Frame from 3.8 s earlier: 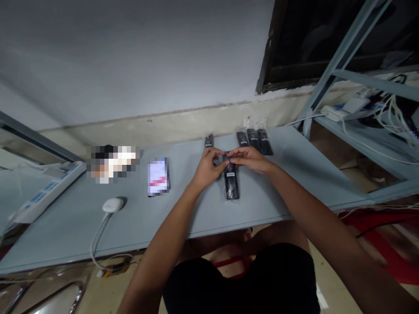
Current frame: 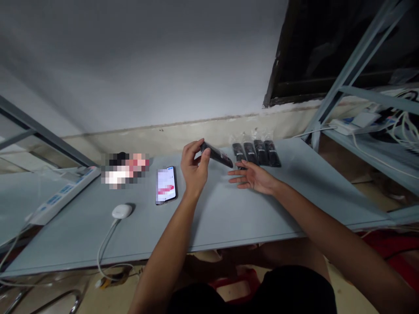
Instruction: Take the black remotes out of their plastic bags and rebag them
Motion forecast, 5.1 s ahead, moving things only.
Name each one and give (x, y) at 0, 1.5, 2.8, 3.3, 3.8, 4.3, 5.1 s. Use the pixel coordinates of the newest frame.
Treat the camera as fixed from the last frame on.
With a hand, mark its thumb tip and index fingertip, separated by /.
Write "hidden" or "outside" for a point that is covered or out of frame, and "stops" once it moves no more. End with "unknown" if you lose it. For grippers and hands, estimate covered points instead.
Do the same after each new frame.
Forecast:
black remote: (217, 155) (234, 168) (263, 166) (241, 160) (250, 158) (253, 176) (241, 166)
clear plastic bag: (219, 156) (212, 159) (214, 181) (217, 182) (216, 180) (216, 181) (221, 178)
left hand: (208, 151)/(204, 142) (195, 147)/(193, 141) (233, 185)/(238, 174) (236, 189)/(237, 175) (232, 182)/(236, 172) (240, 174)/(241, 153) (233, 173)/(240, 164)
right hand: (240, 162)/(236, 166) (246, 170)/(239, 164) (255, 156)/(255, 155) (237, 164)/(234, 155) (244, 159)/(245, 152) (238, 171)/(246, 178) (241, 167)/(243, 167)

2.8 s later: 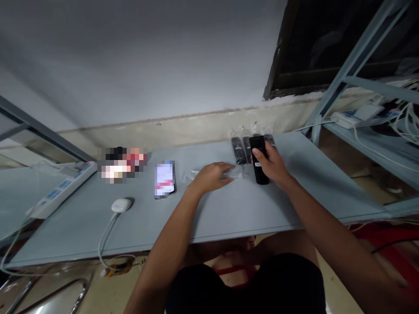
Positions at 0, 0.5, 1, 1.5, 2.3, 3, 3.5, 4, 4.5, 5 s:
black remote: (260, 160) (238, 155) (248, 152) (250, 169) (238, 160) (226, 155) (222, 156) stops
left hand: (230, 179)/(235, 168) (233, 183)/(235, 169) (230, 176)/(234, 166) (237, 168)/(238, 147) (230, 167)/(237, 158) (217, 162)/(223, 151) stops
right hand: (253, 150)/(253, 149) (235, 158)/(232, 149) (242, 153)/(243, 146) (235, 165)/(243, 172) (238, 161)/(241, 161) (247, 155)/(247, 150) (247, 160)/(246, 148) (248, 161)/(246, 148) (248, 162)/(245, 148) (249, 153)/(246, 150)

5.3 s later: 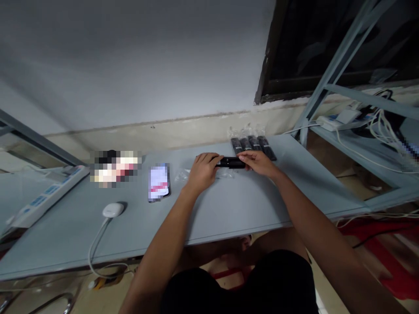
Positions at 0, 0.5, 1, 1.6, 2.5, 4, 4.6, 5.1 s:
black remote: (225, 162) (228, 164) (234, 167) (242, 145) (240, 151) (230, 192) (227, 206) (227, 203)
clear plastic bag: (209, 174) (209, 174) (209, 174) (205, 172) (221, 170) (226, 204) (224, 200) (224, 198)
left hand: (216, 167)/(224, 157) (218, 170)/(230, 160) (225, 172)/(235, 162) (229, 179)/(229, 161) (231, 174)/(228, 160) (225, 166)/(224, 171) (223, 162)/(223, 167) (230, 166)/(227, 163)
right hand: (238, 158)/(236, 159) (236, 156)/(239, 162) (235, 167)/(231, 165) (240, 156)/(239, 153) (233, 159)/(258, 135) (230, 169)/(231, 168) (231, 166)/(232, 173) (231, 167)/(229, 166)

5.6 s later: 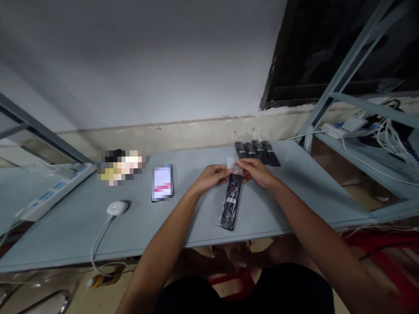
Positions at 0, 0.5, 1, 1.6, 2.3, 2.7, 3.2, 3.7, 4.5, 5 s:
black remote: (231, 201) (232, 195) (229, 197) (232, 184) (235, 173) (228, 164) (228, 154) (233, 152) stops
clear plastic bag: (231, 195) (232, 192) (229, 194) (232, 182) (235, 172) (228, 162) (228, 152) (233, 150) stops
black remote: (270, 154) (270, 154) (270, 154) (270, 154) (270, 154) (270, 154) (270, 154) (269, 152) (244, 151) (221, 152)
clear plastic bag: (269, 151) (269, 151) (269, 151) (269, 151) (269, 151) (269, 151) (269, 151) (268, 149) (247, 147) (225, 154)
left hand: (234, 170)/(230, 175) (232, 171)/(229, 167) (224, 172)/(230, 170) (232, 179)/(231, 181) (239, 180)/(236, 162) (227, 174)/(227, 159) (230, 154)/(226, 150) (230, 162)/(231, 157) (239, 170)/(231, 158) (200, 145)/(199, 142)
right hand: (236, 162)/(235, 167) (234, 172)/(229, 166) (233, 178)/(231, 172) (235, 167)/(239, 164) (237, 162)/(238, 160) (245, 164)/(239, 154) (251, 159)/(246, 153) (266, 158)/(272, 147) (245, 155)/(249, 153) (245, 154)/(243, 156)

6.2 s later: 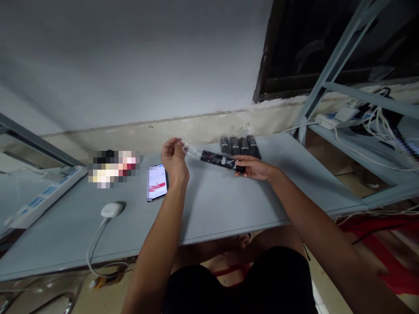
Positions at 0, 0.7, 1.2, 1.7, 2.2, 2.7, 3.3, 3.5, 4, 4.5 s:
black remote: (223, 161) (232, 166) (251, 152) (235, 151) (227, 154) (224, 160) (216, 158) stops
clear plastic bag: (206, 156) (200, 168) (205, 171) (209, 174) (219, 178) stops
left hand: (181, 140)/(176, 141) (220, 172)/(228, 162) (216, 174)/(220, 161) (226, 180)/(231, 169) (227, 168)/(233, 156) (219, 166)/(226, 156) (208, 164)/(213, 154) stops
right hand: (235, 164)/(228, 160) (237, 170)/(232, 165) (252, 142)/(252, 143) (234, 162)/(235, 156) (231, 159)/(232, 155) (232, 162)/(233, 157) (240, 160)/(239, 158) (240, 161)/(238, 154) (240, 163)/(237, 151) (240, 163)/(237, 150)

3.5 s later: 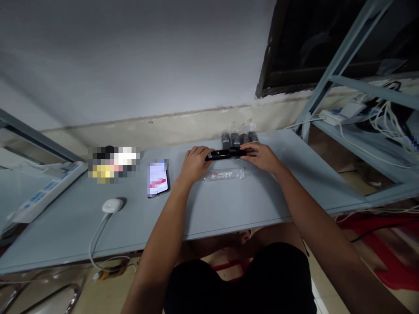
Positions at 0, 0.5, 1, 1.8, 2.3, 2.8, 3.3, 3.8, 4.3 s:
black remote: (217, 154) (216, 156) (216, 156) (217, 156) (228, 158) (233, 161) (239, 141) (252, 142) (242, 148)
clear plastic bag: (221, 175) (221, 175) (221, 175) (221, 175) (221, 175) (221, 175) (215, 176) (210, 174) (226, 166)
left hand: (209, 161)/(214, 151) (209, 161)/(214, 152) (209, 161)/(215, 152) (212, 161)/(217, 151) (223, 164)/(231, 155) (230, 167)/(236, 157) (239, 180)/(241, 158) (226, 174)/(228, 159) (233, 172)/(231, 153)
right hand: (241, 158)/(240, 150) (241, 159)/(238, 147) (241, 160)/(238, 146) (241, 149)/(240, 148) (236, 152)/(238, 156) (237, 157)/(244, 158) (245, 146)/(242, 137) (247, 147)/(253, 129) (235, 151)/(262, 126)

